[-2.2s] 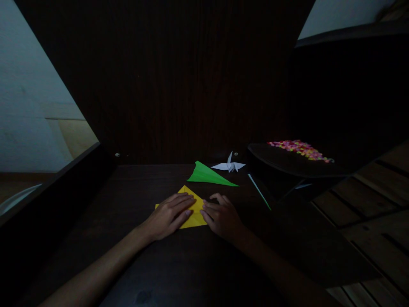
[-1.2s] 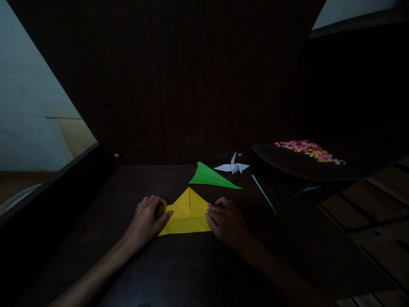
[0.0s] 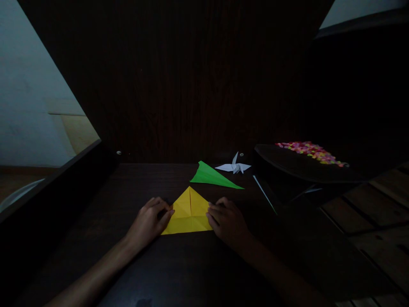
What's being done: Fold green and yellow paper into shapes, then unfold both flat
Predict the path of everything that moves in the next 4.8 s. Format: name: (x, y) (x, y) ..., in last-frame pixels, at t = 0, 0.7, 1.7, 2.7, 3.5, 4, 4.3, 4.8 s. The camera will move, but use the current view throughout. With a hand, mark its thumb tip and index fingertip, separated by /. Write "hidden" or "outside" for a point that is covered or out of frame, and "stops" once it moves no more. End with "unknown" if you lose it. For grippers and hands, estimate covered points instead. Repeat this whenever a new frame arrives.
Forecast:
left hand: (173, 210)/(173, 215) (168, 213)/(177, 208) (166, 215)/(180, 209) (166, 227)/(182, 217) (174, 234)/(180, 218) (175, 232)/(181, 218) (171, 236)/(186, 224) (189, 241)/(186, 224)

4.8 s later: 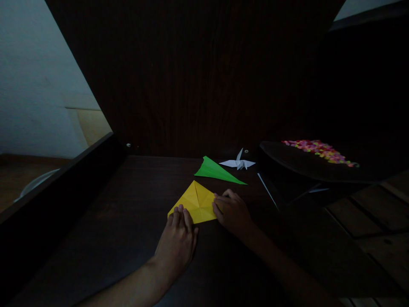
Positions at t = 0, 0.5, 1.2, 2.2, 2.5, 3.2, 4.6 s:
yellow folded paper: (196, 206) (196, 206) (196, 206) (198, 198) stops
left hand: (192, 230)/(189, 214) (209, 237)/(190, 213) (205, 234)/(189, 214) (181, 214)/(187, 209) (179, 209)/(186, 199) (174, 211)/(191, 209) (191, 208)/(190, 192)
right hand: (214, 203)/(215, 208) (214, 203)/(214, 207) (212, 209)/(213, 208) (219, 206)/(210, 194) (218, 202)/(213, 187) (217, 199)/(210, 195) (210, 205)/(211, 194)

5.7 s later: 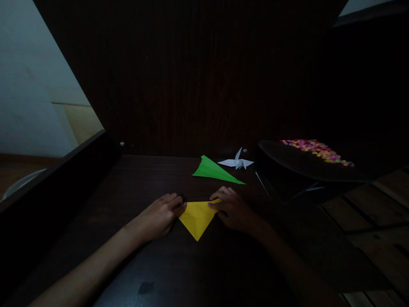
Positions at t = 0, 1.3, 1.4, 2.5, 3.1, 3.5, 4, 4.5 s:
yellow folded paper: (197, 216) (180, 206) (180, 206) (180, 206) (181, 206) (182, 208) stops
left hand: (176, 213)/(189, 209) (190, 217)/(197, 203) (189, 220)/(196, 204) (193, 234)/(203, 207) unknown
right hand: (219, 210)/(207, 208) (218, 226)/(207, 210) (216, 228)/(207, 212) (206, 226)/(205, 209) (204, 223)/(203, 208) (203, 222)/(204, 212) (206, 226)/(204, 213) (208, 223)/(204, 212)

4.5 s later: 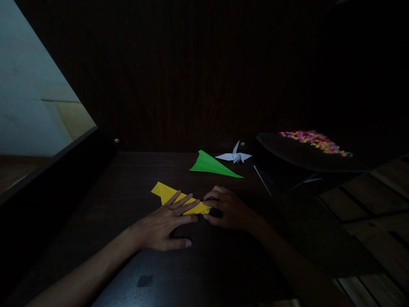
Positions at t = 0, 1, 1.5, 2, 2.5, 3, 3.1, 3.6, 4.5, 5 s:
yellow folded paper: (180, 204) (179, 203) (179, 203) (178, 203) (177, 203) (175, 200) (173, 198) (168, 208) (187, 217) (188, 218)
left hand: (189, 247)/(201, 220) (189, 248)/(206, 214) (189, 249)/(206, 212) (190, 249)/(206, 211) (192, 249)/(206, 211) (191, 223)/(198, 219) (190, 221)/(196, 218) (191, 230)/(191, 232) (192, 244)/(200, 250) (196, 247)/(206, 227)
right hand: (206, 217)/(201, 207) (207, 207)/(204, 202) (207, 205)/(204, 203) (205, 207)/(203, 205) (205, 207)/(203, 208) (199, 225)/(194, 219) (199, 224)/(194, 217) (205, 203)/(202, 204) (204, 204)/(195, 196) (204, 203)/(197, 195)

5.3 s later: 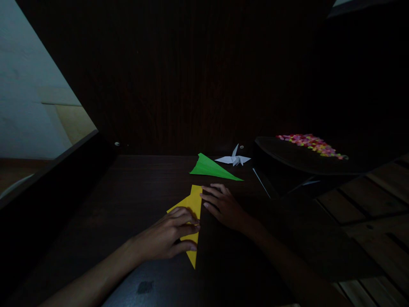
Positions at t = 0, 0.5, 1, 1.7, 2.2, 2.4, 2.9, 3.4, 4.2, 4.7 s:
yellow folded paper: (189, 222) (190, 223) (190, 226) (191, 230) (190, 230) (190, 231) (190, 231) stops
left hand: (198, 252)/(205, 234) (196, 250)/(205, 215) (194, 254)/(207, 219) (192, 262)/(207, 224) (193, 264)/(207, 225) (194, 265)/(208, 226) (194, 265)/(207, 225) (195, 267)/(209, 226) stops
right hand: (206, 204)/(198, 196) (207, 202)/(199, 191) (208, 197)/(202, 190) (207, 198)/(203, 193) (206, 201)/(202, 197) (206, 201)/(201, 196) (208, 197)/(204, 191) (207, 194)/(205, 189) (210, 197)/(204, 191) (207, 194)/(203, 190)

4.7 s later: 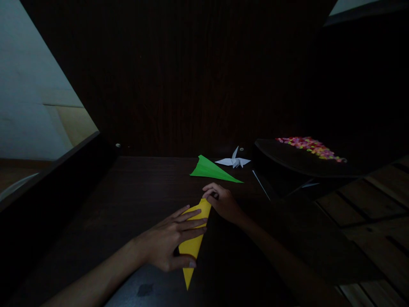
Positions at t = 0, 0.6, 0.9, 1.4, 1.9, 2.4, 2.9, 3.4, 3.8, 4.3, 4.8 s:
right hand: (208, 196)/(203, 192) (208, 201)/(202, 193) (207, 202)/(203, 192) (208, 201)/(201, 193) (208, 204)/(204, 206) (211, 207)/(205, 209) (214, 205)/(203, 195) (211, 210)/(207, 211) (207, 210)/(201, 205) stops

